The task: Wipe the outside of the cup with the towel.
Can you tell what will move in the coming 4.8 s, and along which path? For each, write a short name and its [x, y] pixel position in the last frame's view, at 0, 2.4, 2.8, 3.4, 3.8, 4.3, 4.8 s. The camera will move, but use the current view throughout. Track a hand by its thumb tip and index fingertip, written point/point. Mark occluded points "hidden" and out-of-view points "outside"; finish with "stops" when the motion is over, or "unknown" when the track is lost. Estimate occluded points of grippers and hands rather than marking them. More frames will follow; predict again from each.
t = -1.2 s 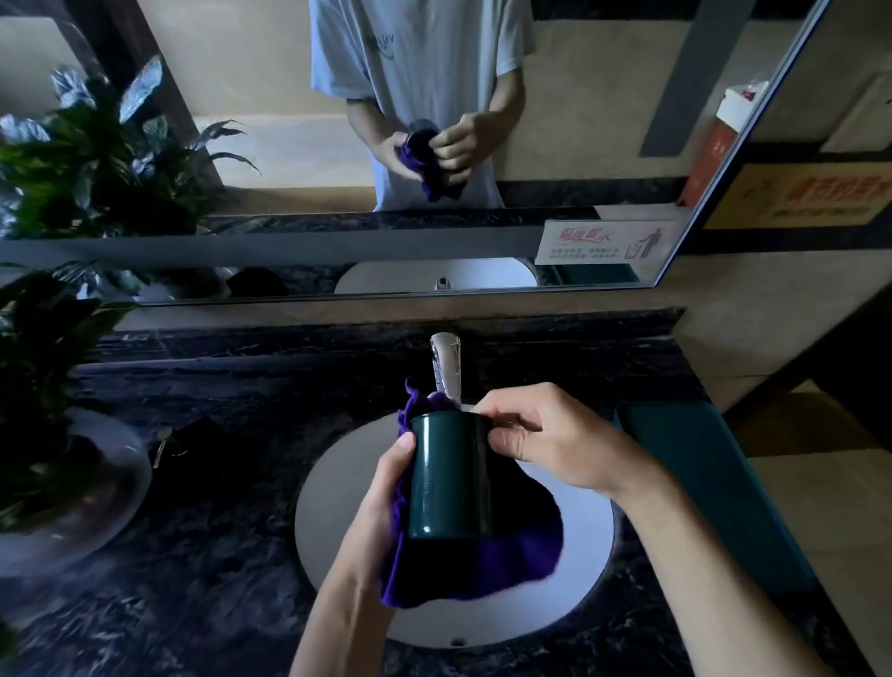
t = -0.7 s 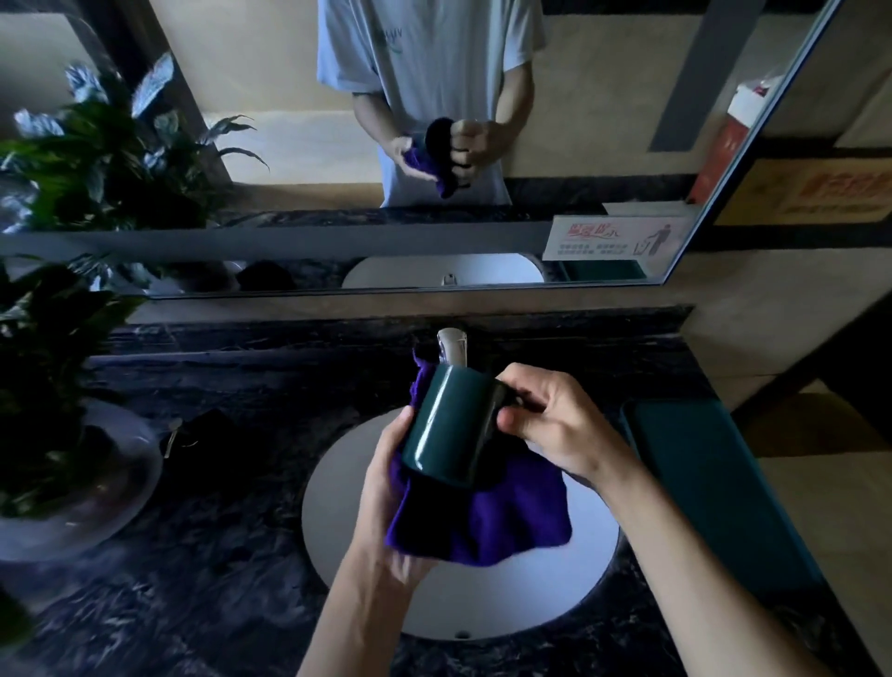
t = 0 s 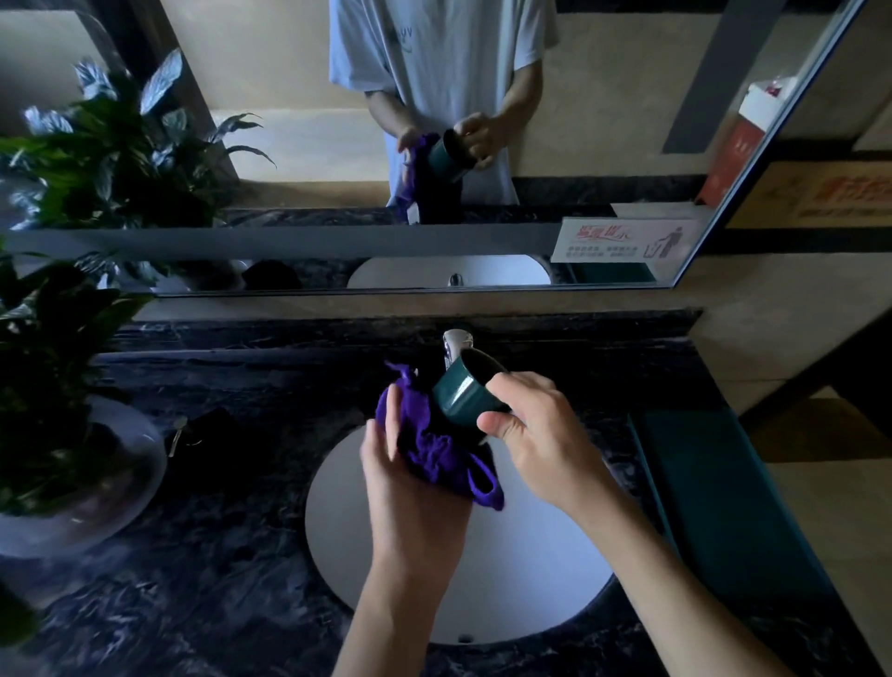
dark green cup: [470, 389] [472, 444] [493, 421] [511, 448] [526, 439] [535, 468] [529, 456]
purple towel: [436, 447] [472, 513] [446, 439] [447, 421] [458, 437] [480, 479] [492, 484]
left hand: [393, 416]/[431, 384] [471, 433]/[476, 417] [442, 401]/[459, 390] [456, 412]/[437, 398] [502, 441]/[501, 440] [533, 469]/[507, 383] [536, 469]/[542, 411]
right hand: [482, 413]/[472, 386] [525, 412]/[531, 383] [501, 455]/[526, 405] [512, 460]/[512, 403] [528, 436]/[511, 389] [561, 389]/[512, 407] [543, 397]/[512, 432]

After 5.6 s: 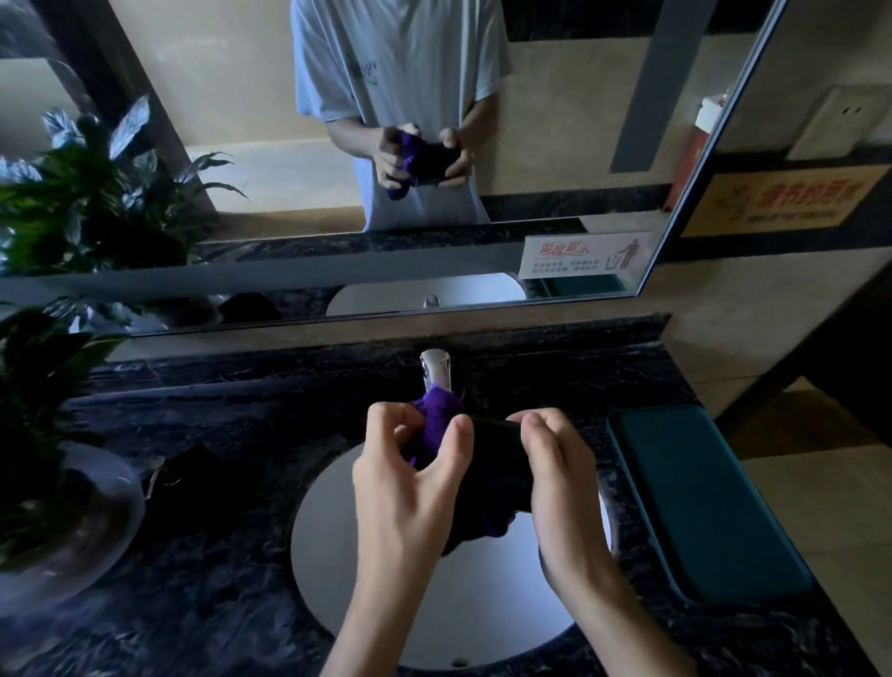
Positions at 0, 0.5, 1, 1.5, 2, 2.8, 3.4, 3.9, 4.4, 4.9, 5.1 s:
dark green cup: [495, 463] [514, 463] [518, 465] [503, 447] [518, 452] [495, 448] [493, 452] [490, 462] [495, 454] [492, 456] [494, 464]
purple towel: [449, 458] [469, 459] [472, 474] [448, 460] [481, 466] [437, 468] [437, 477] [433, 482] [440, 478] [433, 480] [453, 486]
left hand: [463, 418]/[432, 428] [536, 497]/[523, 486] [535, 509]/[518, 475] [472, 451]/[457, 442] [544, 508]/[526, 431] [501, 487]/[492, 464] [498, 496]/[487, 475] [499, 508]/[496, 476] [505, 506]/[502, 478] [499, 516]/[493, 483] [503, 526]/[502, 493]
right hand: [529, 418]/[504, 436] [541, 403]/[529, 445] [520, 414]/[520, 439] [519, 390]/[508, 413] [533, 392]/[509, 426] [499, 430]/[483, 397] [492, 442]/[482, 408] [489, 452]/[475, 418] [489, 459]/[474, 407] [492, 448]/[473, 405] [494, 418]/[495, 433]

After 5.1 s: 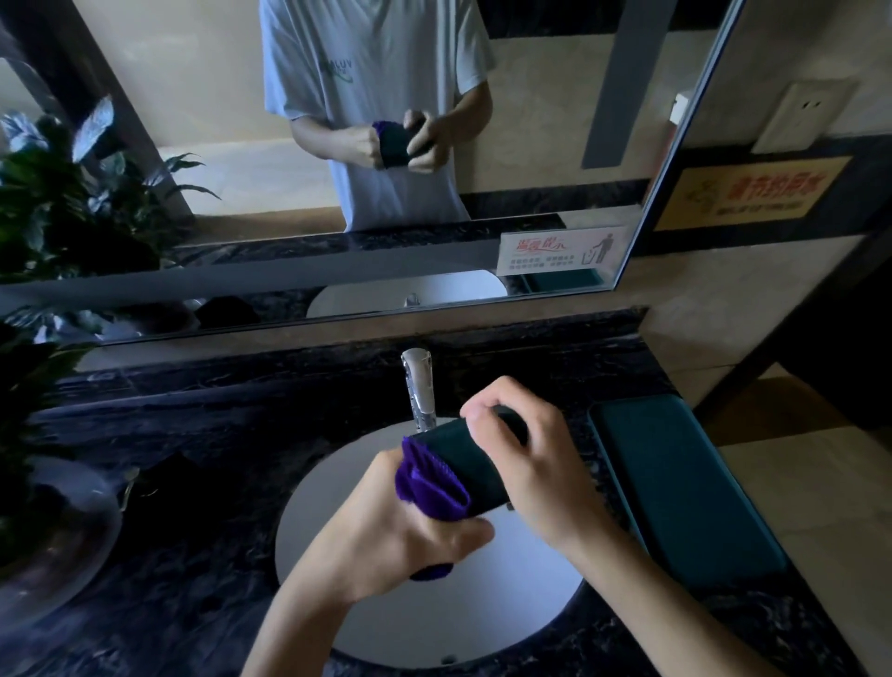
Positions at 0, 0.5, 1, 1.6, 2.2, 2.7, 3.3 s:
dark green cup: [471, 461] [477, 470] [472, 482] [491, 469] [504, 456] [523, 416] [496, 423]
purple towel: [431, 484] [431, 492] [420, 501] [413, 459] [414, 443] [408, 415] [434, 454]
left hand: [481, 522]/[479, 489] [484, 529]/[508, 506] [460, 537]/[449, 518] [383, 425]/[416, 448] [402, 415]/[406, 406] [357, 396]/[361, 385] [417, 442]/[428, 426]
right hand: [469, 414]/[472, 430] [481, 427]/[473, 438] [449, 470]/[446, 453] [507, 420]/[490, 449] [537, 420]/[512, 435] [576, 392]/[520, 391] [531, 394]/[483, 390]

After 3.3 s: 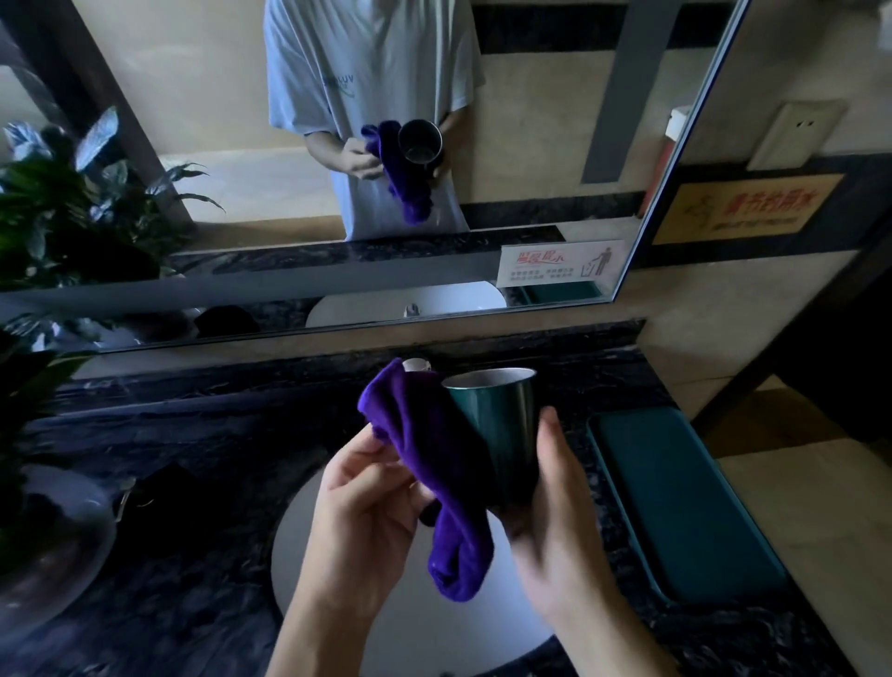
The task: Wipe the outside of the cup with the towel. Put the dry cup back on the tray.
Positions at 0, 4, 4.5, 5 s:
dark green cup: [498, 436] [455, 445] [501, 497] [451, 536]
purple towel: [436, 468] hidden [535, 562] [705, 642]
left hand: [419, 455]/[430, 439] [472, 456]/[465, 444] [502, 494]/[503, 483] [427, 520]/[458, 501]

